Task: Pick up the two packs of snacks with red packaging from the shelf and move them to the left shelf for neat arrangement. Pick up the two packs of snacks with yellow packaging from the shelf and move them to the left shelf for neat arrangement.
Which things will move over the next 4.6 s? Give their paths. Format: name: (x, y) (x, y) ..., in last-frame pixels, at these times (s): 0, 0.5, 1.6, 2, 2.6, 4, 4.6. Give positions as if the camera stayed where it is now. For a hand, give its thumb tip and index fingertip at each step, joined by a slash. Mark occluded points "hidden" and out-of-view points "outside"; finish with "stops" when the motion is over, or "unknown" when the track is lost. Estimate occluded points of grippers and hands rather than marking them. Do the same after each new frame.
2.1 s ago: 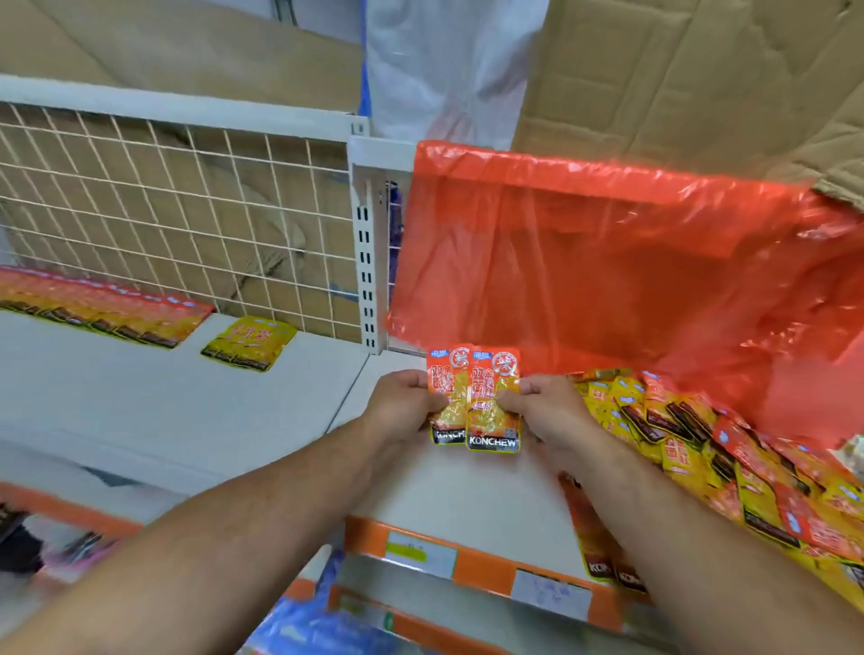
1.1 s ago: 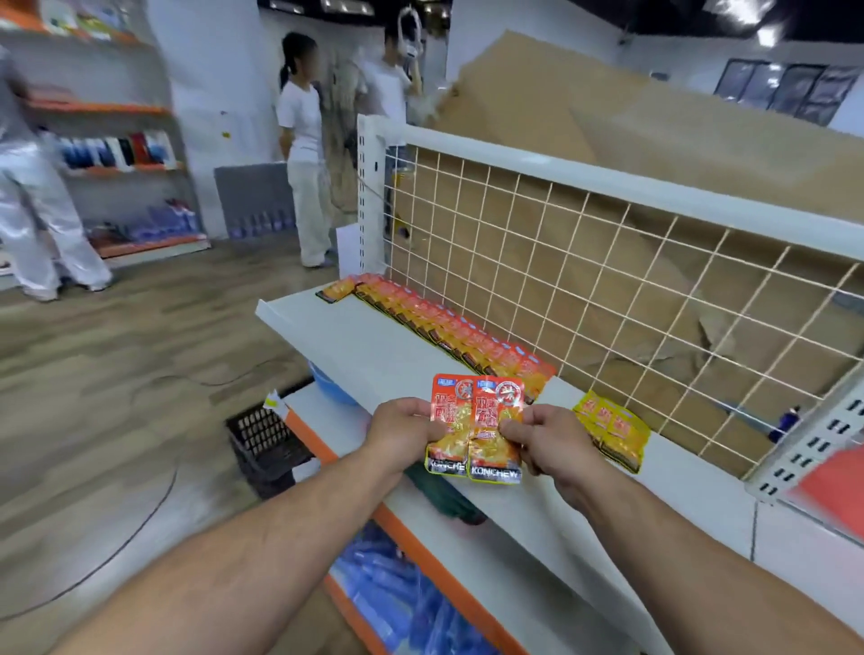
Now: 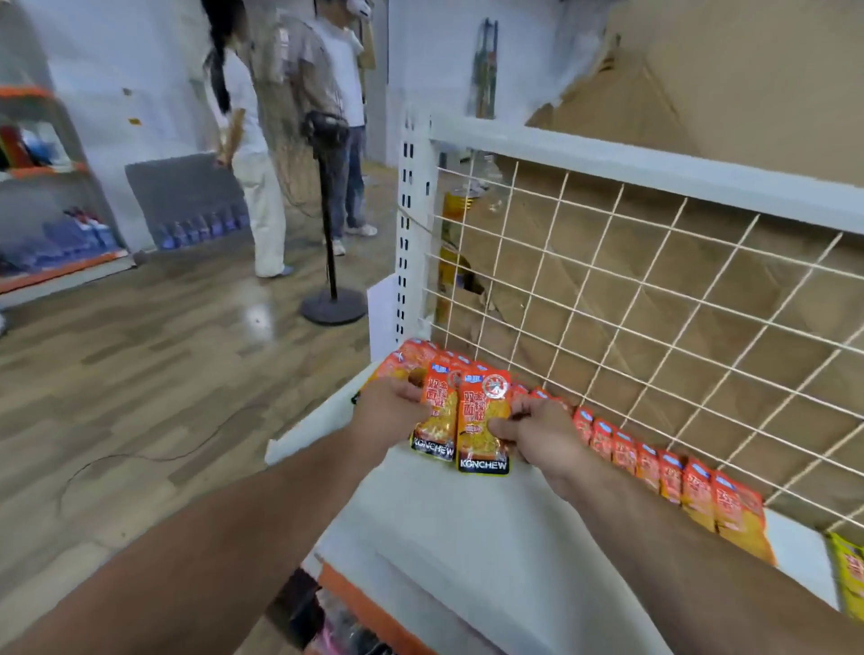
red KONCHEW snack pack: (436, 412) (397, 391) (394, 381) (394, 383) (393, 377) hidden hidden
red KONCHEW snack pack: (483, 421) (433, 391) (418, 397) (419, 400) (414, 369) hidden hidden
left hand: (431, 412)/(428, 404) (387, 386)/(382, 379) (392, 375)/(376, 379) (388, 369)/(388, 355) (460, 417)/(472, 385) unknown
right hand: (489, 428)/(508, 422) (443, 400)/(448, 396) (432, 393)/(432, 410) (437, 399)/(457, 392) (473, 435)/(509, 403) unknown

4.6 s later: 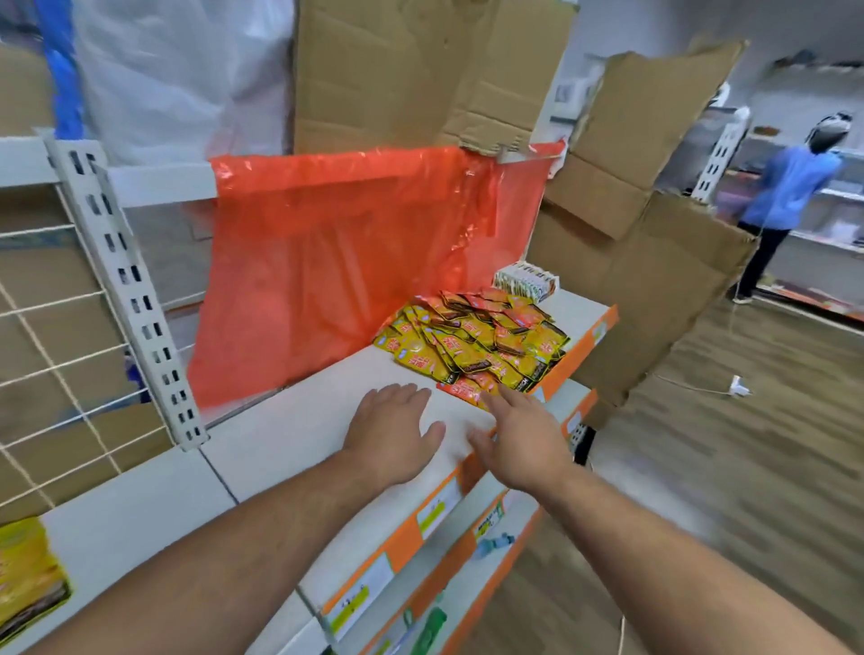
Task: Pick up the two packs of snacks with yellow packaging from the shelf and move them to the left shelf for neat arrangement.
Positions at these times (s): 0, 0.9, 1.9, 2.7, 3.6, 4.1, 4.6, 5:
red KONCHEW snack pack: hidden (490, 299) (466, 294) (458, 309) (431, 345) (418, 423) (253, 647) outside
red KONCHEW snack pack: hidden (503, 299) (472, 302) (465, 305) (453, 337) (427, 403) (292, 576) outside
left hand: (442, 419)/(427, 387) (497, 306)/(473, 295) (463, 301)/(451, 296) (458, 317)/(456, 303) (437, 338)/(433, 328) (424, 415)/(417, 417) (272, 648)/(245, 648) outside
right hand: (469, 426)/(484, 386) (509, 309)/(505, 290) (487, 313)/(465, 296) (457, 307)/(460, 288) (454, 337)/(477, 325) (429, 400)/(449, 390) (307, 560)/(310, 542) outside

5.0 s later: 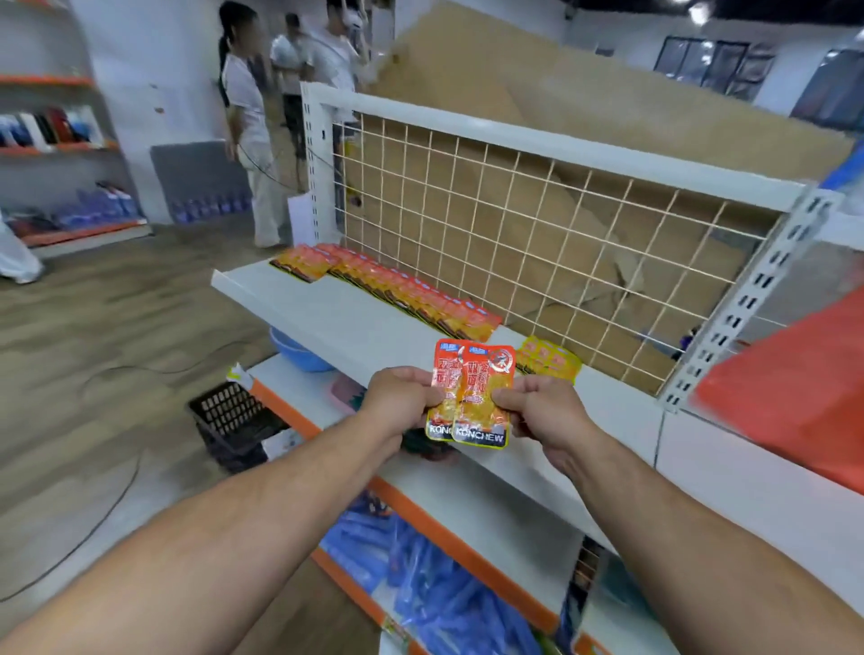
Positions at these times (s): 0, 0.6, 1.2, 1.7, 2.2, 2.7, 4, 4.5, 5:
red KONCHEW snack pack: (444, 390) (363, 320) (338, 289) (328, 276) (330, 279) (326, 276) (322, 259) (318, 268) (318, 268)
red KONCHEW snack pack: (483, 396) (397, 317) (366, 288) (345, 272) (343, 275) (339, 277) (334, 278) stops
left hand: (437, 397)/(436, 387) (355, 321)/(354, 315) (329, 285)/(328, 280) (316, 264)/(315, 257) (311, 260)/(315, 255) (316, 252)/(310, 249) (307, 250)/(318, 243) (349, 276)/(366, 258) (429, 357)/(454, 333)
right hand: (490, 396)/(504, 399) (399, 316)/(416, 312) (366, 282)/(375, 282) (344, 268)/(347, 266) (342, 271)/(345, 270) (337, 271)/(340, 272) (337, 264)/(348, 272) (363, 297)/(393, 285) (446, 383)/(487, 371)

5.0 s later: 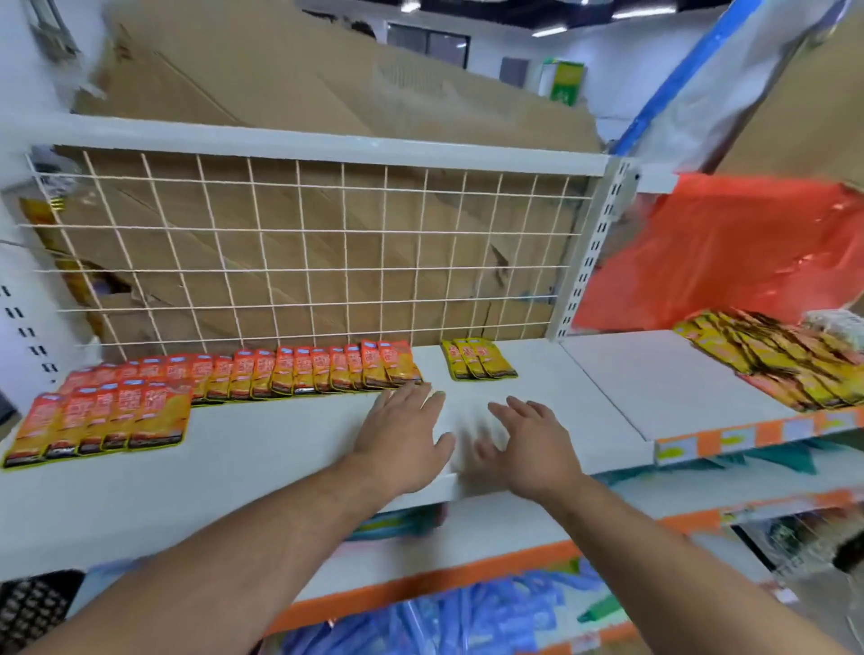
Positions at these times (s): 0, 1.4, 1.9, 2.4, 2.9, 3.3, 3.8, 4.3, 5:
yellow KONCHEW snack pack: hidden (738, 332) (740, 329) (742, 335) (741, 340) (683, 350) (575, 409) (455, 430) (437, 350)
yellow KONCHEW snack pack: hidden (764, 336) (777, 343) (777, 348) (755, 347) (708, 350) (602, 391) (495, 408) (468, 342)
left hand: (457, 428)/(446, 385) (746, 366)/(736, 341) (746, 344)/(732, 340) (751, 355)/(759, 354) (738, 364)/(740, 352) (684, 362)/(685, 358) (570, 425)/(578, 426) (451, 453)/(450, 448) (436, 363)/(434, 358)
right hand: (483, 440)/(495, 401) (765, 380)/(770, 366) (781, 352)/(788, 360) (778, 353)/(776, 355) (744, 353)/(757, 352) (700, 358)/(715, 352) (602, 398)/(615, 386) (495, 412)/(520, 399) (472, 353)/(489, 341)

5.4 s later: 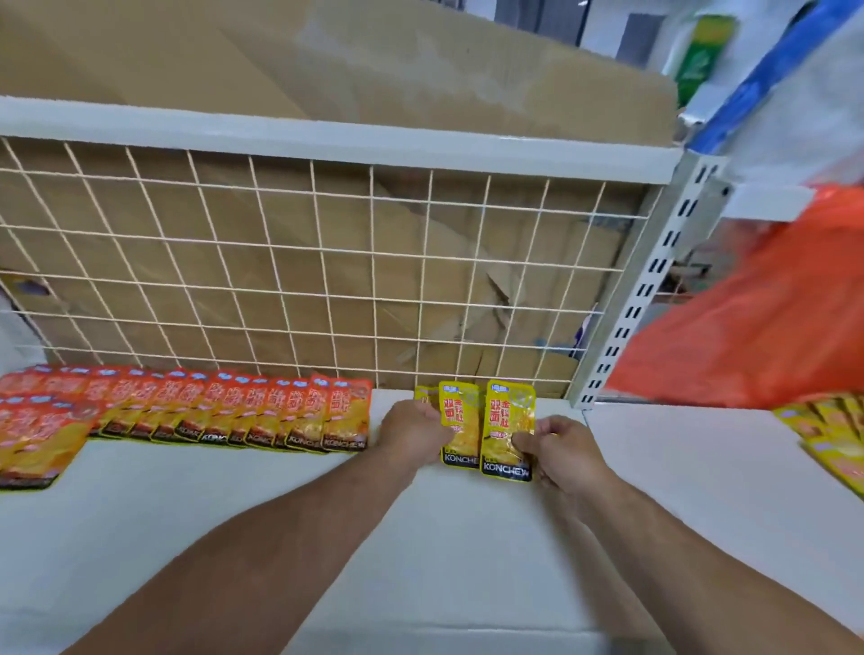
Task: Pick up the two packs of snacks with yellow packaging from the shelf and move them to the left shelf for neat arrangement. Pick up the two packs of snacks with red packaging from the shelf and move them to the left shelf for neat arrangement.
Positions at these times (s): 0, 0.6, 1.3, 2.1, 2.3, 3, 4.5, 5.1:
yellow KONCHEW snack pack: (460, 424) (487, 423) (487, 425) (481, 423) (483, 424) (483, 414) stops
yellow KONCHEW snack pack: (508, 429) (542, 421) (531, 426) (511, 426) (511, 425) (510, 417) stops
left hand: (453, 432)/(445, 425) (468, 425)/(462, 425) (480, 410)/(460, 399) (466, 406)/(448, 386) (480, 412)/(465, 388) (624, 510)/(614, 455) outside outside
right hand: (513, 441)/(535, 441) (549, 430)/(572, 428) (537, 431)/(559, 428) (526, 423)/(539, 422) (531, 419)/(540, 421) (658, 539)/(693, 503) outside outside

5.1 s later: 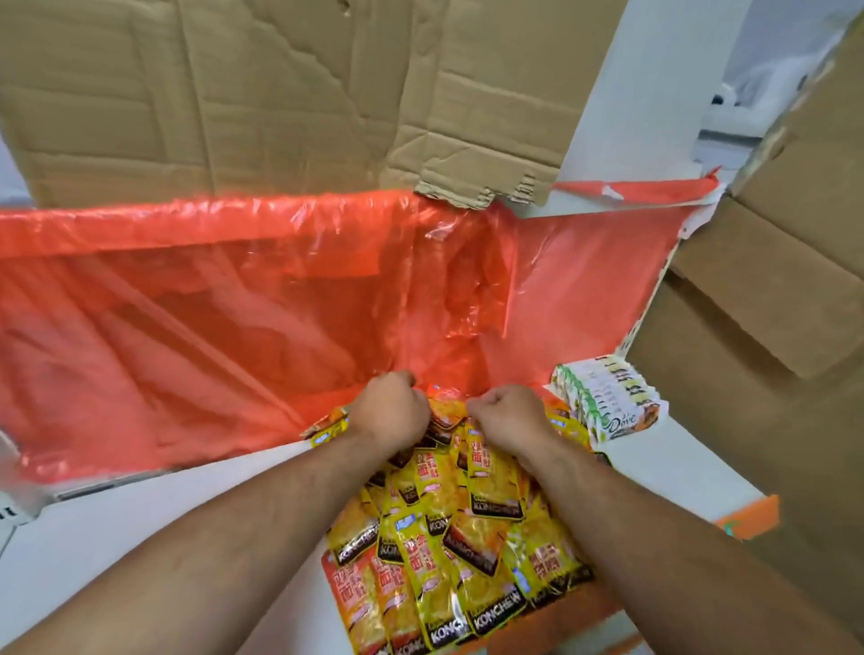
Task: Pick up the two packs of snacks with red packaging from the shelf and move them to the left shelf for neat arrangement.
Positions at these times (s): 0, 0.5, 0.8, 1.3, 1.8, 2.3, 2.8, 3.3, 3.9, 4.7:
red KONCHEW snack pack: (435, 412) (433, 404) (425, 398) (314, 458) outside hidden hidden hidden outside outside
red KONCHEW snack pack: (452, 411) (447, 402) (441, 391) (341, 439) outside outside outside outside outside outside
left hand: (417, 388)/(414, 388) (427, 407)/(417, 396) (434, 426)/(422, 418) (318, 470)/(304, 456) outside unknown
right hand: (466, 404)/(473, 422) (447, 411)/(462, 413) (434, 395)/(448, 403) (349, 438)/(362, 443) outside outside outside outside outside outside

